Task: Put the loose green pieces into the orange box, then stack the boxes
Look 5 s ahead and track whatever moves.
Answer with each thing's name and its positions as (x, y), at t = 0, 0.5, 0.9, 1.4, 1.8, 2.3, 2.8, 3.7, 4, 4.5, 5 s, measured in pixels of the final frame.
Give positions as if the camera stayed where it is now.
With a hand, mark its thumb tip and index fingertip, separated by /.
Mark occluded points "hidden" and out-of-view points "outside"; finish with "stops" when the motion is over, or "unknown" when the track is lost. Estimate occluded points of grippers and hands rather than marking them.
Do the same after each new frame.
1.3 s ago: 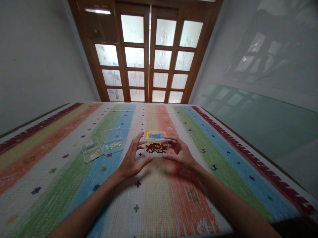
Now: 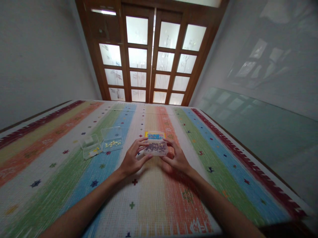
clear box with dark red pieces: (156, 148) (156, 149) (158, 134) stops
clear box with cream pieces: (112, 143) (112, 143) (112, 143) (112, 143) (112, 143) (112, 143) (117, 139) (158, 152) stops
left hand: (151, 155)/(149, 147) (151, 157)/(150, 143) (145, 156)/(148, 149) (141, 152)/(145, 148) (133, 146)/(136, 147) (121, 147)/(120, 145) (115, 145)/(117, 149) (152, 167)/(162, 163) (152, 161)/(150, 147) (154, 165)/(145, 138) (152, 162)/(150, 150)
right hand: (160, 156)/(162, 139) (161, 157)/(161, 144) (162, 140)/(162, 130) (160, 139)/(160, 130) (160, 140)/(159, 130) (165, 144)/(166, 131) (170, 148)/(170, 136) (159, 167)/(164, 138) (161, 165)/(165, 138) (165, 164)/(165, 144) (160, 167)/(162, 148)

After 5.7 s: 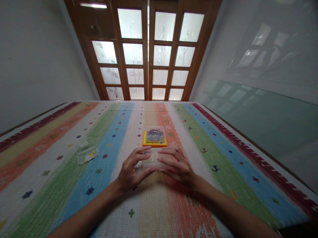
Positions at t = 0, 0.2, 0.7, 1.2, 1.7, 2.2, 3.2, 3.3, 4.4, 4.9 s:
clear box with cream pieces: (156, 158) (156, 157) (151, 154) (152, 132) (155, 128) stops
small clear box with yellow pieces: (87, 155) (87, 155) (87, 155) (87, 155) (87, 155) (86, 154) (139, 166) (141, 167) (158, 160) (159, 158)
left hand: (153, 169)/(151, 158) (152, 167)/(149, 158) (149, 163)/(147, 152) (127, 146)/(124, 129) (87, 144)/(83, 136) (89, 147)/(81, 149) (137, 151)/(136, 148) (140, 152)/(138, 149) (153, 167)/(156, 155) (152, 165)/(157, 160)
right hand: (161, 170)/(157, 160) (160, 170)/(160, 151) (159, 164)/(158, 145) (159, 140)/(159, 129) (159, 135)/(160, 123) (159, 135)/(159, 123) (162, 135)/(165, 117) (164, 135)/(170, 115) (161, 171)/(164, 156) (161, 170)/(156, 158)

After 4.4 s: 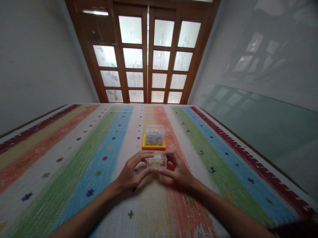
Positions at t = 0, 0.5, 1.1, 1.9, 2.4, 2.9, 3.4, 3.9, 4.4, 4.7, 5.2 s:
clear box with dark red pieces: (154, 136) (154, 136) (154, 136) (154, 136) (154, 136) (154, 136) (154, 136) (165, 133) (183, 129) (186, 130) (187, 130)
clear box with cream pieces: (155, 130) (155, 130) (155, 130) (155, 130) (155, 130) (155, 130) (155, 130) (166, 128) (184, 125) (187, 126) (188, 125)
small clear box with yellow pieces: (157, 162) (159, 160) (159, 159) (156, 128) (155, 127) (156, 127) (156, 127) (166, 123) (185, 121) (188, 122) (189, 121)
orange box with yellow lid: (154, 147) (154, 147) (154, 147) (154, 147) (154, 147) (154, 147) (154, 147) (163, 141) (180, 137) (183, 138) (185, 138)
clear box with blue pieces: (154, 141) (154, 141) (154, 141) (154, 141) (154, 141) (154, 141) (154, 141) (164, 137) (181, 133) (185, 134) (186, 134)
left hand: (152, 169)/(155, 157) (152, 167)/(156, 162) (152, 166)/(153, 152) (147, 164)/(150, 163) (147, 164)/(150, 164) (147, 164)/(150, 165) (147, 164)/(150, 165) (147, 164)/(150, 165) (147, 164)/(149, 165) (147, 164)/(149, 165) (146, 162)/(148, 162)
right hand: (160, 172)/(163, 158) (160, 172)/(155, 160) (161, 167)/(159, 154) (156, 132)/(155, 125) (157, 132)/(156, 125) (163, 145)/(165, 121) (159, 151)/(159, 128) (168, 147)/(170, 133) (182, 142)/(187, 134) (184, 142)/(190, 134) (195, 136)/(203, 124)

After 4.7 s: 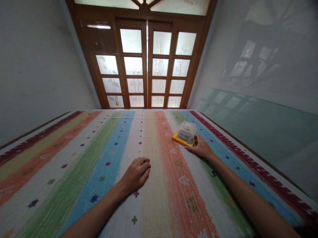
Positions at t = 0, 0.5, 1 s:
left hand: (148, 169)/(151, 170) (148, 167)/(150, 167) (146, 161)/(149, 150)
right hand: (184, 146)/(190, 138) (195, 140)/(202, 128) (168, 158)/(164, 141)

